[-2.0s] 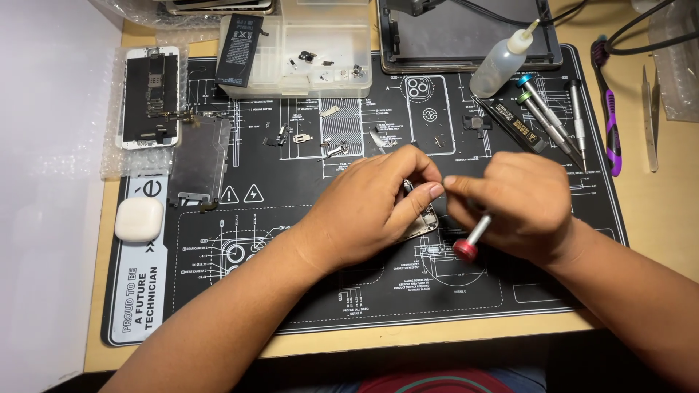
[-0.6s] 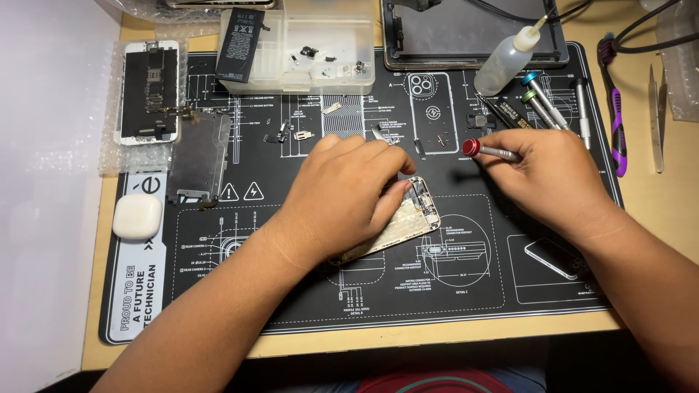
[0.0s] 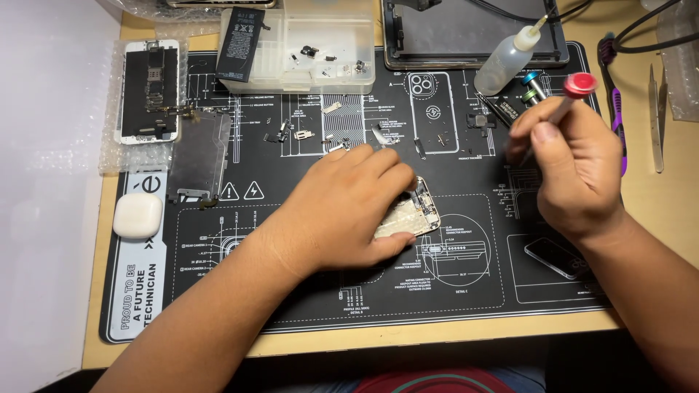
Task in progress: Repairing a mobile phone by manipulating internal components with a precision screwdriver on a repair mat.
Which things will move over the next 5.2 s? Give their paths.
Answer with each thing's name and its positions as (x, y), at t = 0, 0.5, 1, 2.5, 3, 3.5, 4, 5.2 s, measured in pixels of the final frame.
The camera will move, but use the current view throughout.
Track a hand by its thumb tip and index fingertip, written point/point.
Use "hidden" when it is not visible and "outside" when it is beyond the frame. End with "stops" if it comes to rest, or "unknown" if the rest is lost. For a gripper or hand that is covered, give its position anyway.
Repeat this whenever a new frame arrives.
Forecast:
red-capped precision screwdriver: (553, 119) (499, 170) (464, 199) (460, 204) (450, 205) (454, 203) (454, 202) (507, 125)
left hand: (410, 242)/(402, 187) (399, 246)/(410, 187) (398, 244)/(406, 189) (397, 247)/(394, 196) stops
right hand: (543, 127)/(519, 136) (472, 193)/(534, 105) (451, 216)/(494, 181) (442, 217)/(472, 192) (451, 221)/(477, 189) (439, 221)/(478, 190) (450, 219)/(484, 184) (482, 134)/(487, 123)

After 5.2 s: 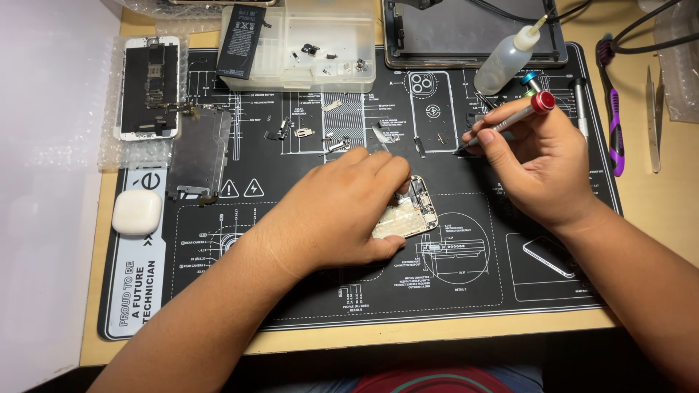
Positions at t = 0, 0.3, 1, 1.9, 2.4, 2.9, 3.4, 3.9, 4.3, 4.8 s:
red-capped precision screwdriver: (507, 123) (505, 127) (487, 162) (519, 164) (469, 204) (464, 207) (457, 219) (457, 218) (458, 212) (457, 206)
right hand: (482, 132)/(488, 122) (483, 137)/(487, 124) (462, 164)/(462, 154) (481, 180)/(530, 105) (448, 222)/(493, 185) (444, 225)/(492, 189) (445, 229)/(478, 213) (449, 243)/(487, 212) (447, 226)/(478, 201) (455, 226)/(481, 185)

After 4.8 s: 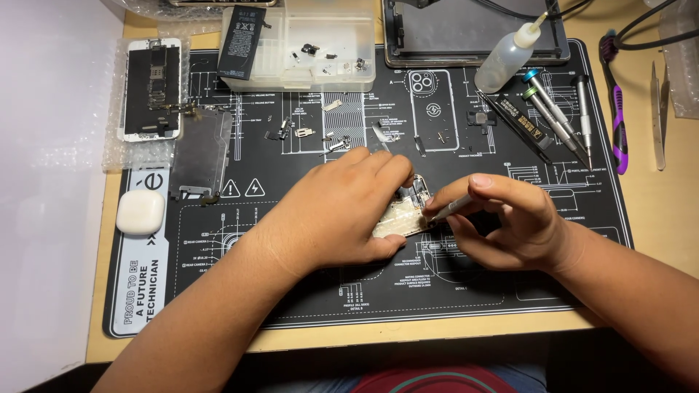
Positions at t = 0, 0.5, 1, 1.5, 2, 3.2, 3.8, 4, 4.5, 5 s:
red-capped precision screwdriver: (457, 205) (468, 200) (522, 121) (507, 127) (491, 163) (548, 131) (563, 122) (549, 123) (551, 115) (561, 136)
left hand: (396, 246)/(397, 189) (396, 246)/(399, 188) (398, 246)/(399, 187) (398, 245)/(399, 187) (398, 245)/(401, 185) (400, 230)/(397, 187) (384, 203)/(390, 187) (381, 201)/(387, 186) (395, 193)/(376, 191) (399, 184)/(382, 184)
right hand: (454, 225)/(479, 184) (460, 217)/(498, 176) (489, 132)/(503, 123) (477, 141)/(490, 129) (463, 165)/(465, 163) (510, 120)/(504, 117) (565, 143)/(570, 117) (558, 147)/(568, 128) (548, 130)/(550, 127) (428, 248)/(423, 159)

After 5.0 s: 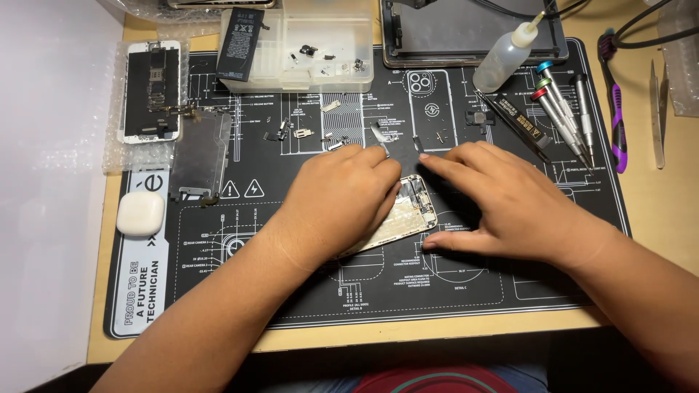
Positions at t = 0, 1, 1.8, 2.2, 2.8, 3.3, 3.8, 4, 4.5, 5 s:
opened phone housing: (389, 219) (392, 224) (380, 233) (398, 238) (388, 235) (383, 234) (395, 229) (390, 230) (377, 222) (377, 222)
small thin metal phone part: (386, 154) hidden hidden (375, 191) stops
left hand: (399, 184)/(381, 184) (404, 202)/(389, 192) (383, 195)/(396, 188) (392, 207)/(394, 208) (374, 338)/(391, 344) (311, 317)/(312, 297) outside (313, 389)/(319, 386) (373, 349)/(354, 363) (384, 335)/(364, 320)
right hand: (428, 248)/(423, 159) (419, 249)/(419, 180) (423, 247)/(413, 178) (429, 250)/(425, 193) (429, 270)/(441, 209) (425, 262)/(429, 207) (438, 259)/(437, 201) (436, 260)/(431, 200) (422, 252)/(412, 194) (422, 249)/(408, 189)

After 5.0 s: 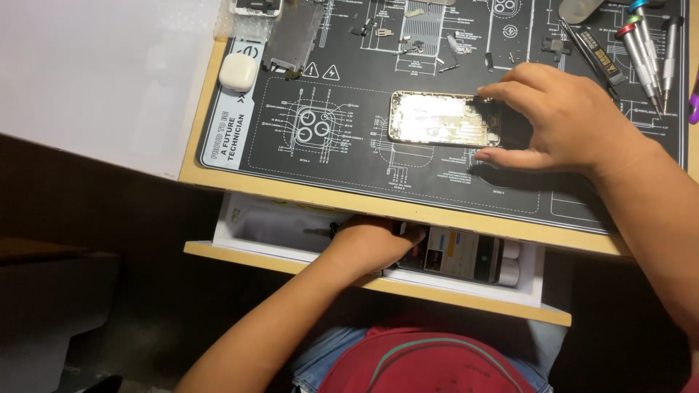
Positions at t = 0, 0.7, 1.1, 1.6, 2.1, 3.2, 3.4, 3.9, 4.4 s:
left hand: (424, 231)/(403, 228) (409, 233)/(396, 248) (394, 255)/(398, 256) (453, 276)/(480, 262) (444, 275)/(481, 257) (421, 269)/(466, 258) (428, 272)/(471, 256) (410, 170)/(426, 115) (444, 105)/(453, 95)
right hand: (481, 155)/(482, 93) (483, 157)/(484, 84) (482, 160)/(483, 82) (483, 162)/(484, 74) (483, 162)/(486, 74) (485, 163)/(486, 71) (486, 162)/(486, 70) (484, 164)/(488, 70) (475, 158)/(482, 81)

